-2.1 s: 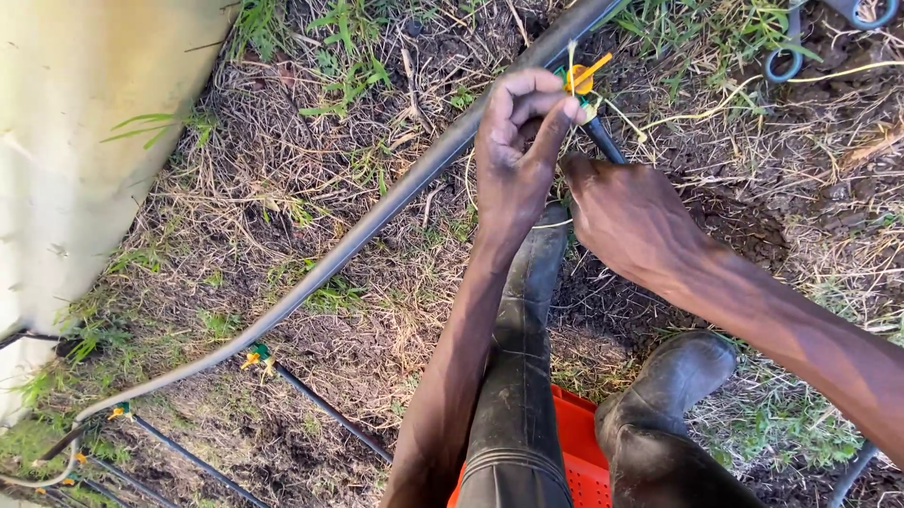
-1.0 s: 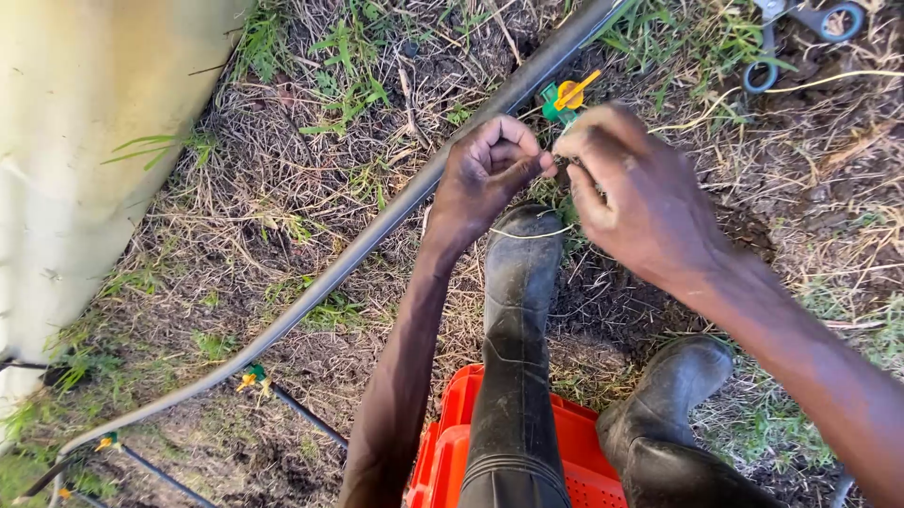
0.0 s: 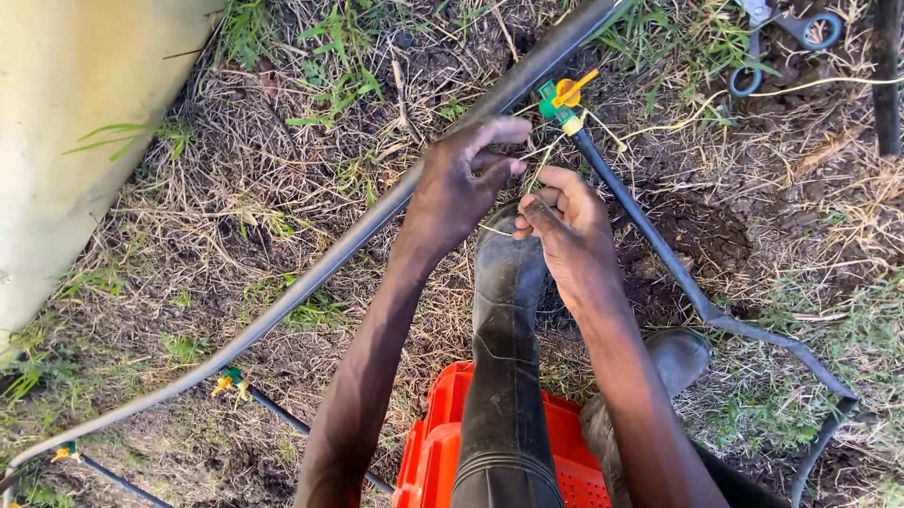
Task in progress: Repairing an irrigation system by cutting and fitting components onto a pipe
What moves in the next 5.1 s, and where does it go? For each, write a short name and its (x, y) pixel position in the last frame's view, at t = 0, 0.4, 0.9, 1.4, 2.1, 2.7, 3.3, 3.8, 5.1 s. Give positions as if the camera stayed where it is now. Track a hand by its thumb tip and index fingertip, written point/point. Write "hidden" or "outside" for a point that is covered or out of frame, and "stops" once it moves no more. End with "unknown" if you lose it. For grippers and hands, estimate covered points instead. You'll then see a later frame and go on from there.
pale yellow string: (568, 130) (572, 128) (573, 129) (575, 128) (583, 124) stops
left hand: (512, 163)/(531, 124) (546, 181)/(561, 162) (536, 185)/(549, 160) (546, 173)/(549, 164) (584, 148)/(584, 143) (574, 123)/(573, 116) (536, 130)/(543, 121) (536, 132)/(539, 124) (562, 120)/(568, 114)
right hand: (522, 198)/(531, 176) (516, 191)/(513, 177) (571, 176)/(555, 167) (552, 160)/(542, 174) (547, 146)/(535, 165) (571, 147)/(557, 158) (549, 214)/(539, 219) (597, 123)/(599, 116) (610, 107)/(594, 134)

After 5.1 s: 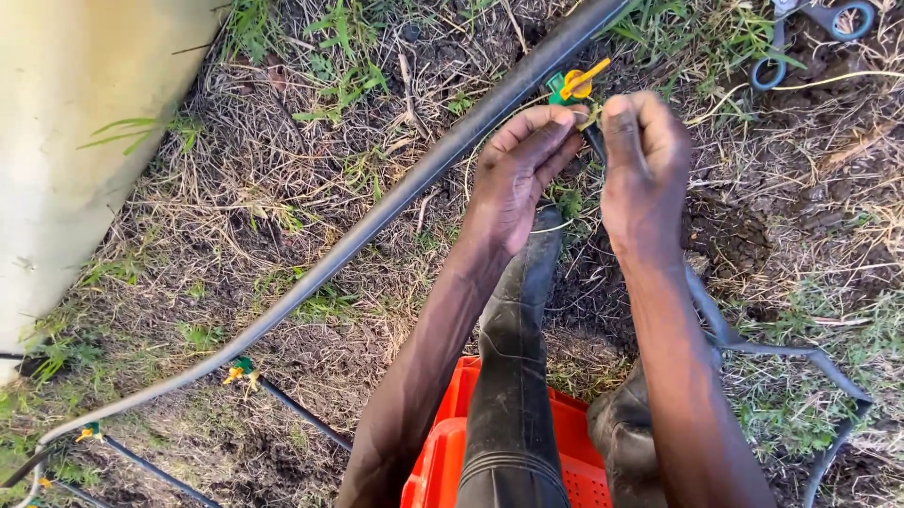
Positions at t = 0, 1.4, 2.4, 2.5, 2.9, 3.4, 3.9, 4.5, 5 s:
pale yellow string: (590, 119) (637, 137) (637, 131) (637, 131) (636, 128) (659, 94) (605, 106) (600, 113) (592, 117)
green valve with orange handle: (572, 89) (584, 76) hidden hidden hidden hidden (594, 99) (595, 96) (582, 92)
flat black drip hose: (701, 294) (713, 271) (773, 238) (777, 241) (790, 279) (784, 297) (777, 285) stops
left hand: (565, 119)/(573, 112) (629, 116)/(619, 130) (651, 84)/(652, 77) (636, 90)/(649, 90) (644, 90)/(647, 62) (650, 87)/(668, 66) (592, 70)/(617, 39) (573, 96)/(602, 77) (561, 132)/(580, 120)
right hand: (615, 106)/(598, 133) (576, 136)/(569, 137) (657, 71)/(641, 106) (664, 66)/(646, 89) (608, 205)/(589, 196) (615, 107)/(613, 114) (614, 93)/(614, 104) (613, 83)/(615, 103) (604, 91)/(617, 73)

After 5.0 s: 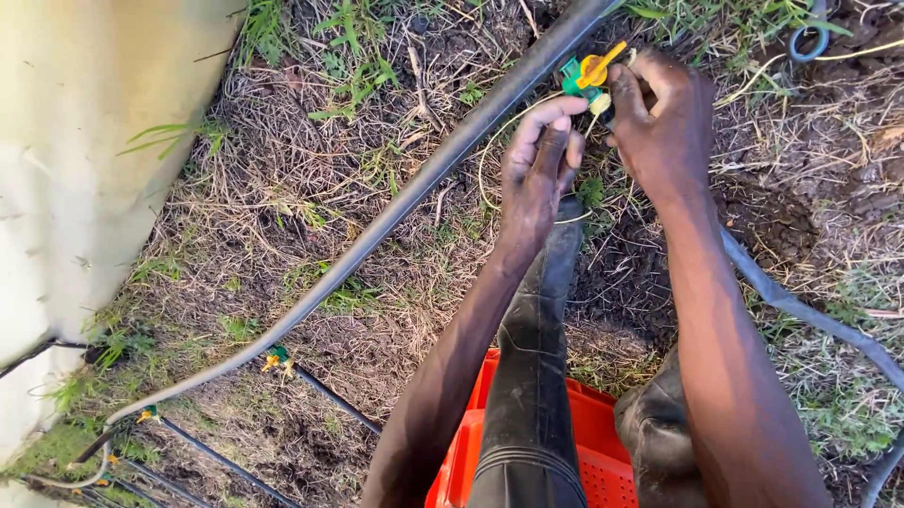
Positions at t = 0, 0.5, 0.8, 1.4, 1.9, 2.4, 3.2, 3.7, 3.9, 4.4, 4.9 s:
pale yellow string: (600, 103) (601, 105) (603, 103) (606, 99) (605, 96) (605, 98) (657, 79) (716, 37) (707, 53) (687, 91) (666, 84)
green valve with orange handle: (586, 78) (588, 78) (588, 78) (590, 75) (586, 70) (586, 72) (627, 49) (643, 57) (650, 61) (667, 69) (653, 60)
left hand: (565, 121)/(585, 107) (579, 118)/(586, 105) (578, 113)/(585, 115) (605, 106)/(613, 111) (609, 96)/(615, 77) (610, 102)/(612, 82) (624, 78)/(634, 73) (630, 101)/(671, 70) (664, 100)/(653, 93) (700, 88)/(677, 93) (681, 73)/(674, 76)
right hand: (614, 74)/(629, 54) (610, 77)/(615, 70) (615, 77)/(613, 73) (614, 69)/(606, 83) (624, 54)/(634, 43) (626, 40)/(629, 69) (668, 37)/(657, 48) (695, 40)/(746, 49) (688, 56)/(732, 66) (698, 104)/(700, 72) (668, 118)/(659, 91)

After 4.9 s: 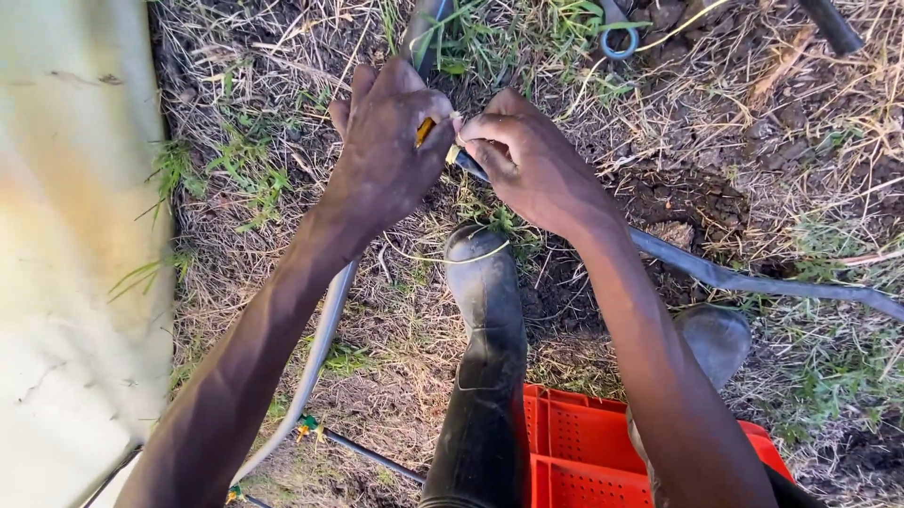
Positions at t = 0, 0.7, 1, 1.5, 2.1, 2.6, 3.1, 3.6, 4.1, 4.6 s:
left hand: (454, 133)/(452, 136) (444, 124)/(429, 149) (455, 130)/(440, 147) (451, 128)/(444, 135) (439, 131)/(437, 139) (443, 126)/(435, 137) (447, 125)/(436, 139) (446, 124)/(433, 141) stops
right hand: (477, 164)/(462, 144) (465, 145)/(468, 129) (459, 146)/(483, 153) (476, 158)/(487, 142) (459, 146)/(486, 148) (442, 140)/(475, 119) (457, 145)/(478, 141) (457, 145)/(481, 147) (459, 153)/(472, 151) (453, 156)/(454, 115)

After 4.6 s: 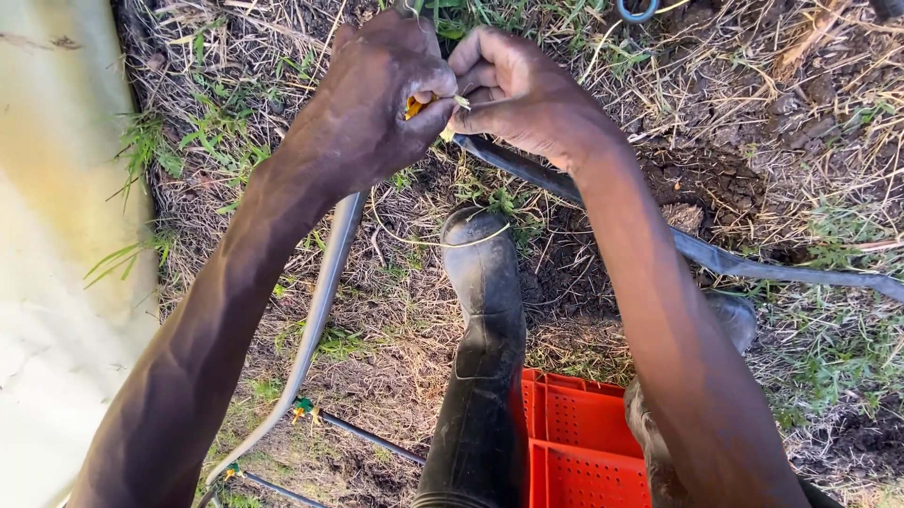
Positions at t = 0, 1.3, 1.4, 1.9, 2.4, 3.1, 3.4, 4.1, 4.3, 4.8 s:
pale yellow string: (455, 113) hidden hidden (467, 106) (460, 98) (450, 120) (459, 105) (448, 136) (439, 134) (440, 125)
green valve with orange handle: (414, 106) (433, 79) (434, 78) hidden hidden (430, 103) (426, 100) (412, 102) stops
left hand: (444, 103)/(428, 120) (457, 123)/(447, 121) (458, 123)/(449, 121) (456, 95)/(445, 118) (448, 94)/(449, 109) (419, 134)/(424, 152) (445, 135)/(444, 128) (437, 144)/(451, 135) (433, 136)/(449, 124) (432, 142)/(458, 142)
right hand: (451, 129)/(452, 82) (474, 126)/(482, 139) (469, 120)/(473, 133) (440, 121)/(493, 93) (459, 96)/(489, 63) (471, 60)/(478, 81) (477, 83)/(498, 51) (442, 98)/(445, 109) (430, 109)/(463, 87) (461, 104)/(474, 98)

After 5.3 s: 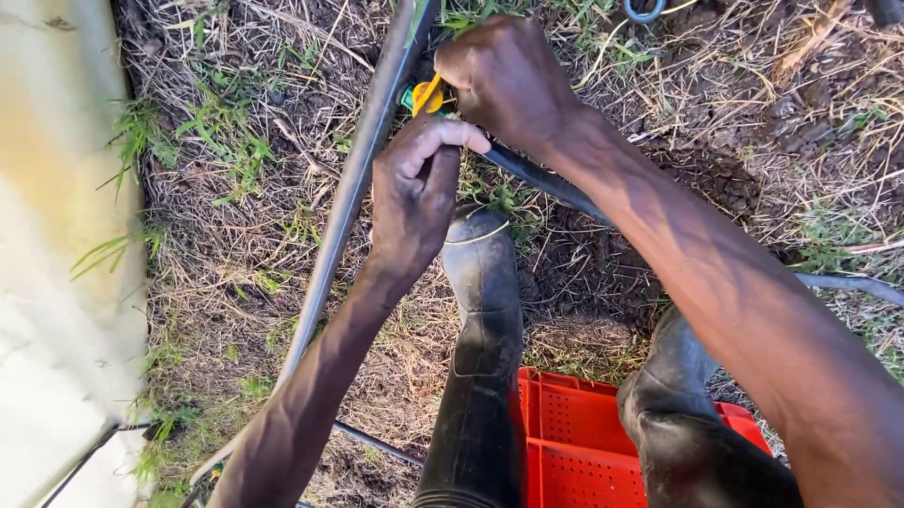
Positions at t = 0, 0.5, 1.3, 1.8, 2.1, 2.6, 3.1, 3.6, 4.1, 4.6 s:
pale yellow string: (455, 116) (452, 116) (443, 133) (441, 127) (451, 117) (446, 110) (433, 112) (441, 109) (453, 119) (449, 120)
left hand: (450, 140)/(484, 146) (431, 134)/(454, 130) (449, 182)/(420, 146) (449, 145)/(436, 136) (449, 132)/(442, 122) (444, 128)/(446, 119) (444, 134)/(442, 142) (447, 126)/(438, 106) (451, 132)/(449, 130) (441, 136)/(449, 131)
right hand: (495, 76)/(475, 96) (488, 61)/(471, 87) (469, 115)/(470, 114) (464, 131)/(467, 132) (493, 114)/(493, 123) (492, 119)/(469, 119) (463, 107)/(446, 111) (461, 118)/(446, 117) (451, 98)/(443, 86) (460, 142)/(475, 133)

